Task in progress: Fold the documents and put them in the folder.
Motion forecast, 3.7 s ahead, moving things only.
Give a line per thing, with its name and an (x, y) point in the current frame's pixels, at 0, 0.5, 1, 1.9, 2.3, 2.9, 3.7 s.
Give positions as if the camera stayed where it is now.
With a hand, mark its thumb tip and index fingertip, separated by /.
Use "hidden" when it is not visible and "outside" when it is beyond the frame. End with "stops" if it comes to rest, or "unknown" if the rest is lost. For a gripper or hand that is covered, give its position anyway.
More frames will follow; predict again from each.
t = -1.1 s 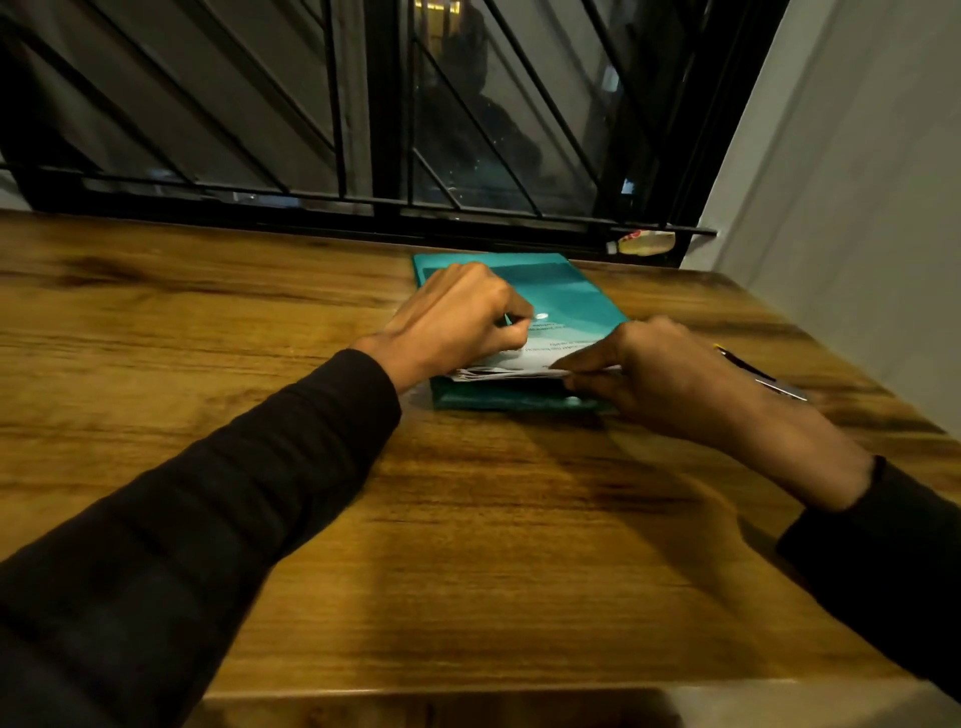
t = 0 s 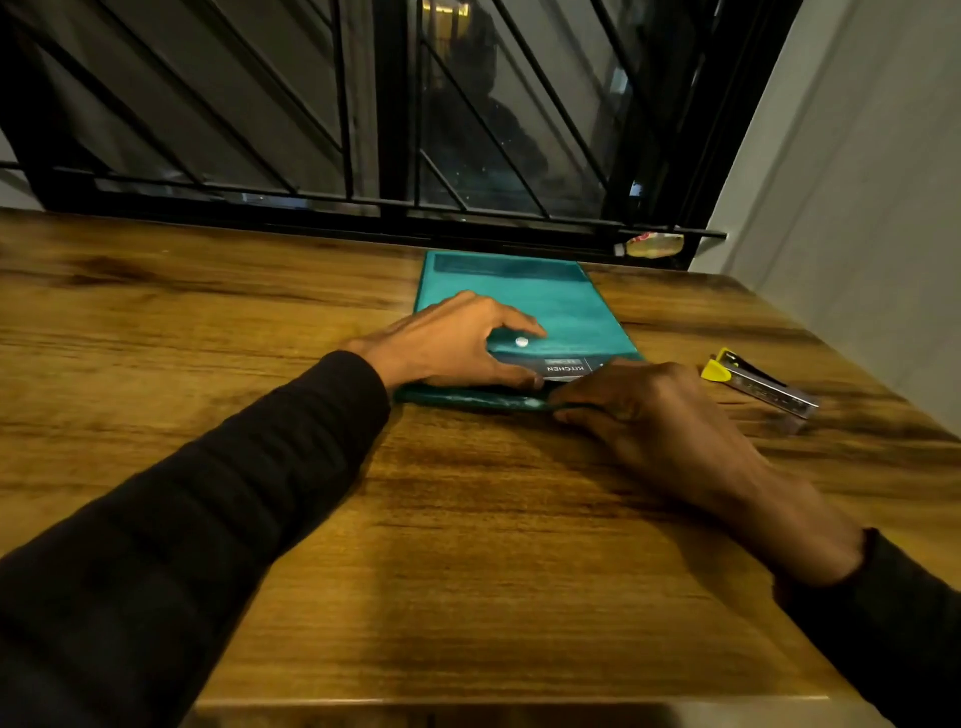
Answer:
yellow and metal stapler: (760, 386) (760, 386) (760, 386) (760, 386) hidden hidden (656, 324)
left hand: (535, 382)/(544, 326) (544, 376)/(551, 370) (519, 312)/(512, 330) (511, 337)/(485, 334) (511, 340)/(484, 336) (512, 338)/(497, 334) (500, 325)/(528, 319)
right hand: (560, 413)/(542, 395) (570, 413)/(548, 406) (541, 331)/(546, 327) (509, 347)/(526, 344) (506, 354)/(521, 347) (620, 336)/(635, 298) (638, 327)/(654, 330)

